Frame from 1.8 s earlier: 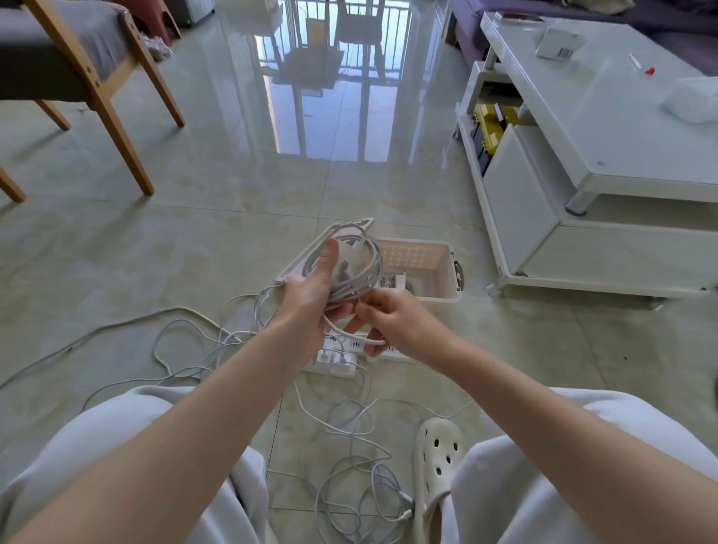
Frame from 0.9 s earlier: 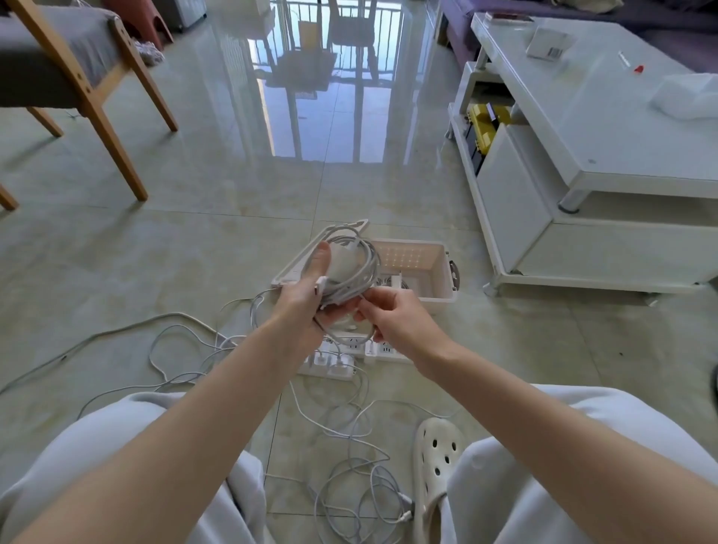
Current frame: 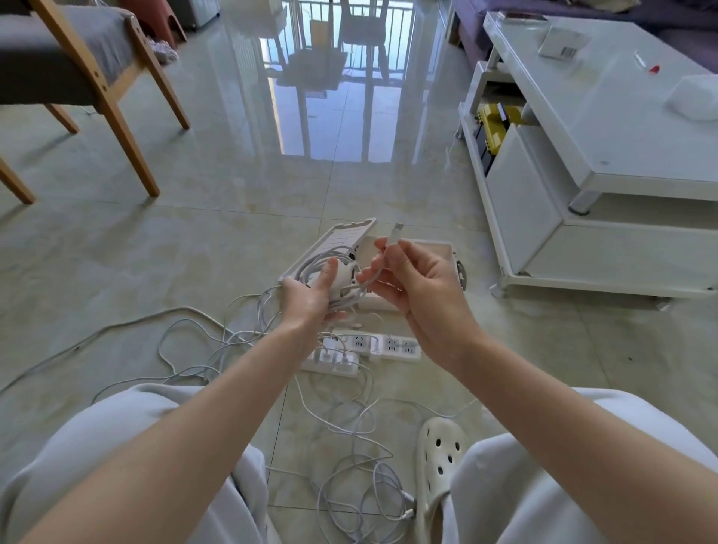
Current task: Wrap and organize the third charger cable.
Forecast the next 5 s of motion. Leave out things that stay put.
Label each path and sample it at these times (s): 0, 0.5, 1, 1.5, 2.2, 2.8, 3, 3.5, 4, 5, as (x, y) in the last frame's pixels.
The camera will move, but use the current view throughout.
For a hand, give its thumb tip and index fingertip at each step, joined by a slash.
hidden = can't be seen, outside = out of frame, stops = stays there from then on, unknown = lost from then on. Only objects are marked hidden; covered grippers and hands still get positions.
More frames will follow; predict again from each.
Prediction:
white charger with grey cable: (334, 278) (320, 258) (354, 257) (360, 269) (342, 253) (355, 263) (351, 264) (364, 279) (365, 277) (349, 298)
left hand: (336, 252)/(317, 276) (305, 235)/(320, 261) (337, 232)/(359, 263) (351, 243)/(371, 272) (331, 225)/(336, 257) (340, 239)/(363, 270) (336, 241)/(359, 270) (355, 253)/(369, 281) (362, 253)/(354, 277) (349, 274)/(328, 292)
right hand: (385, 246)/(371, 246) (387, 281)/(367, 287) (370, 288)/(367, 286) (371, 300)/(366, 272) (356, 312)/(342, 300) (369, 288)/(368, 286) (380, 298)/(365, 292) (385, 305)/(373, 294) (381, 270)/(386, 270) (402, 260)/(408, 264)

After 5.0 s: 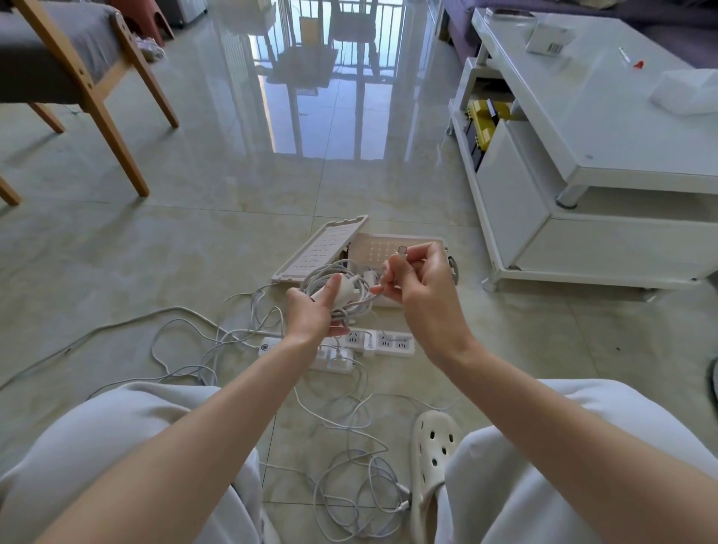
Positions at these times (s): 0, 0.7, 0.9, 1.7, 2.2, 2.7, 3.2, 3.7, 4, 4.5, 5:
white charger with grey cable: (340, 293) (343, 257) (352, 258) (350, 269) (357, 280) (355, 287) (352, 291) (348, 302) (349, 298) (394, 293) (391, 298)
left hand: (341, 270)/(320, 288) (327, 238)/(354, 265) (336, 237)/(351, 258) (331, 247)/(356, 276) (342, 255)/(356, 291) (345, 258)/(347, 292) (345, 261)/(342, 292) (344, 269)/(346, 303) (339, 271)/(353, 303) (398, 292)/(391, 299) (411, 304)/(379, 288)
right hand: (392, 254)/(397, 258) (373, 288)/(359, 298) (372, 281)/(364, 286) (370, 292)/(363, 281) (384, 301)/(373, 279) (367, 283)/(390, 274) (362, 290)/(366, 292) (359, 302)/(367, 305) (360, 300)/(361, 298) (443, 262)/(430, 268) (417, 279)/(388, 303)

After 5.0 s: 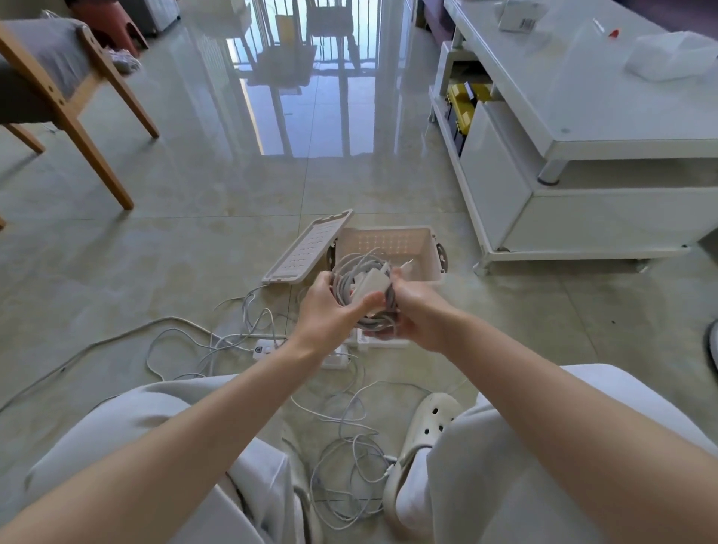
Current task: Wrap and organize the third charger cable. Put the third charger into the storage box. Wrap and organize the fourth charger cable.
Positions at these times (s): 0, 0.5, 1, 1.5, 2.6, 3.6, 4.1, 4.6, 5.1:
white charger with grey cable: (369, 289) (379, 250) (403, 261) (413, 268) stops
white charger with grey cable: (363, 341) (363, 341) (363, 341) (363, 341) (361, 340) (391, 324) (387, 323) (390, 310) (395, 279)
white four-socket power strip: (370, 341) (370, 341) (370, 341) (370, 341) (370, 341) (390, 323) (392, 322) (388, 327) (386, 328)
left hand: (388, 293)/(356, 280) (381, 256)/(366, 244) (382, 271)/(382, 254) (367, 286)/(378, 280) (350, 339)/(354, 325) (368, 341)/(379, 307) (366, 342)/(383, 312) (365, 338)/(385, 313) (383, 289)/(393, 296)
right hand: (394, 268)/(366, 294) (360, 231)/(358, 265) (389, 251)/(398, 257) (404, 271)/(423, 256) (347, 322)/(355, 334) (393, 325)/(396, 323) (389, 320)/(389, 318) (390, 308)/(395, 311) (391, 278)/(388, 284)

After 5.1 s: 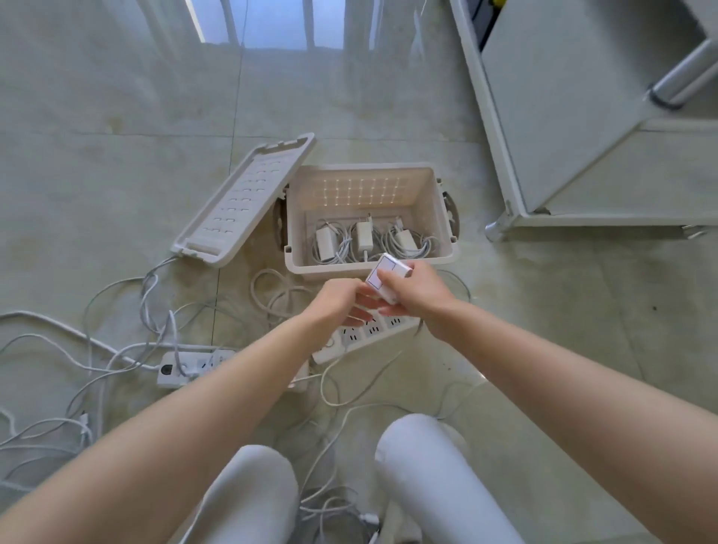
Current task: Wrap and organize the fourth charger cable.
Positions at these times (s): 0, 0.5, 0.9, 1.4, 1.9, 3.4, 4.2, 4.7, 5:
white charger with grey cable: (387, 277) (327, 252) (224, 246) hidden hidden hidden hidden hidden hidden
left hand: (364, 286)/(381, 300) (347, 211)/(370, 255) (216, 163)/(280, 213) unknown
right hand: (379, 271)/(374, 281) (326, 281)/(331, 211) (276, 291)/(304, 259) (355, 497)/(414, 538) (330, 520)/(362, 501) (301, 513)/(350, 485) unknown

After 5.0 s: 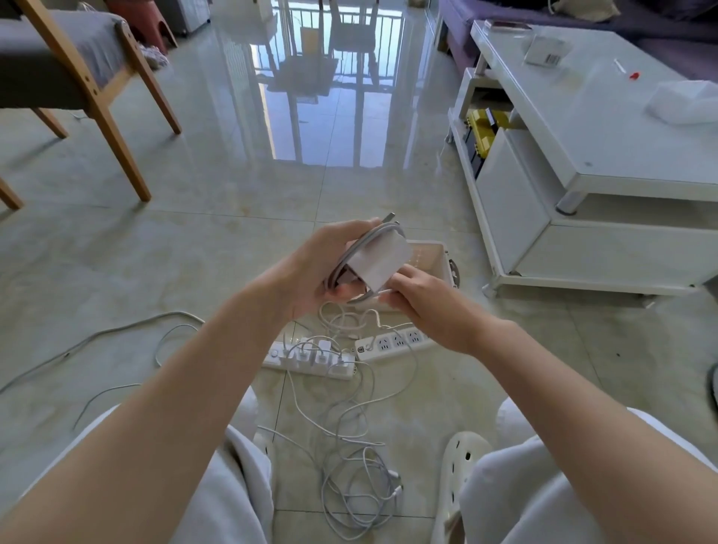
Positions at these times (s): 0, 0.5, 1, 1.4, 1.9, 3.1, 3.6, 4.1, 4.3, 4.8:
white charger with grey cable: (375, 259) (354, 275) (356, 244) (359, 243) (349, 294) (371, 246) (365, 260) (336, 248) (337, 254) (352, 284)
left hand: (378, 223)/(385, 258) (364, 259)/(345, 261) (362, 218)/(343, 234) (354, 221)/(371, 230) (363, 264)/(356, 285) (359, 226)/(382, 233) (365, 239)/(380, 252) (339, 236)/(359, 251) (341, 230)/(357, 257) (371, 251)/(368, 296)
right hand: (378, 291)/(386, 296) (391, 266)/(411, 287) (356, 305)/(341, 294) (353, 320)/(350, 341) (397, 283)/(397, 295) (357, 314)/(344, 330) (386, 299)/(378, 300) (391, 307)/(377, 306) (408, 312)/(377, 293) (377, 314)/(377, 314)

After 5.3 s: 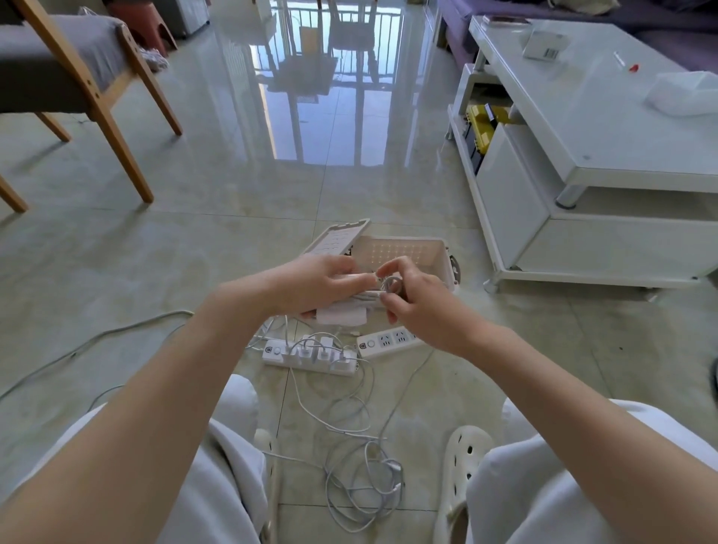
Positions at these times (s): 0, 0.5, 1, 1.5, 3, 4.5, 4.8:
white charger with grey cable: (344, 305) (340, 274) (344, 257) (361, 258) (345, 244) (337, 260) (349, 249)
left hand: (377, 280)/(357, 296) (348, 278)/(340, 256) (345, 257)/(328, 249) (354, 238)/(366, 251) (347, 224)/(332, 230) (336, 247)/(320, 250) (354, 226)/(340, 242)
right hand: (378, 288)/(372, 275) (418, 252)/(403, 268) (391, 265)/(378, 284) (345, 322)/(335, 326) (361, 290)/(343, 288) (372, 288)/(357, 282) (363, 295)/(346, 291)

